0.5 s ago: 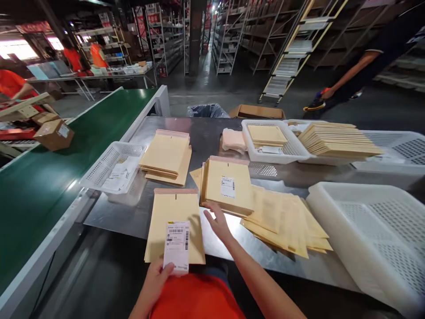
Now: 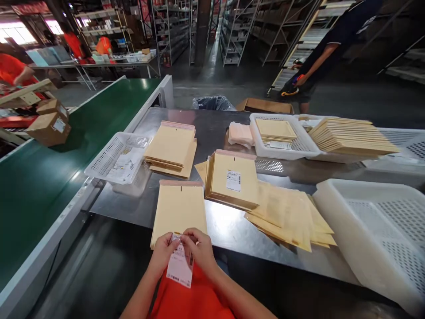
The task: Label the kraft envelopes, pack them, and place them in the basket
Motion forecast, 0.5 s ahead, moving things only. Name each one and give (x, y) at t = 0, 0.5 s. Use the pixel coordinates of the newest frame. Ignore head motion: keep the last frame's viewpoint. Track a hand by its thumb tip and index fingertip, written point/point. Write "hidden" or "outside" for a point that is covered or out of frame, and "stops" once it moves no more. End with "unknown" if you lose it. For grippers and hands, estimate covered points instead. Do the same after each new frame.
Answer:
white shipping label: (181, 262) (179, 224)
left hand: (180, 239)/(179, 242) (172, 285)/(179, 278)
right hand: (183, 233)/(182, 235) (181, 209)/(181, 204)

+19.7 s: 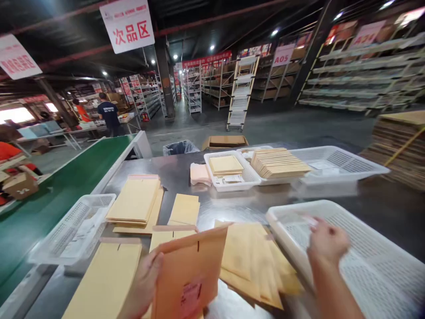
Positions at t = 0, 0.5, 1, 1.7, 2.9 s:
large kraft envelope: (189, 273) (231, 291) (207, 290) (186, 267) outside
white shipping label: (191, 297) (205, 304) (203, 311) (185, 270) (376, 233)
right hand: (317, 220)/(303, 226) (242, 233)/(236, 234) unknown

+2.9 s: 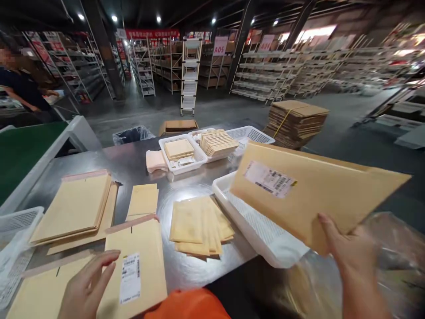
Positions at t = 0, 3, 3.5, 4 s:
large kraft envelope: (134, 269) (162, 256) (162, 225) (166, 227)
large kraft envelope: (305, 193) (235, 220) stops
white shipping label: (130, 277) (165, 269) hidden hidden
white shipping label: (269, 180) (263, 203) stops
small kraft envelope: (143, 200) (158, 197) hidden hidden
left hand: (109, 266)/(113, 259) (153, 236)/(156, 236) (164, 232)/(163, 236) (130, 251)/(125, 243)
right hand: (317, 214)/(326, 217) (173, 195)/(175, 191) unknown

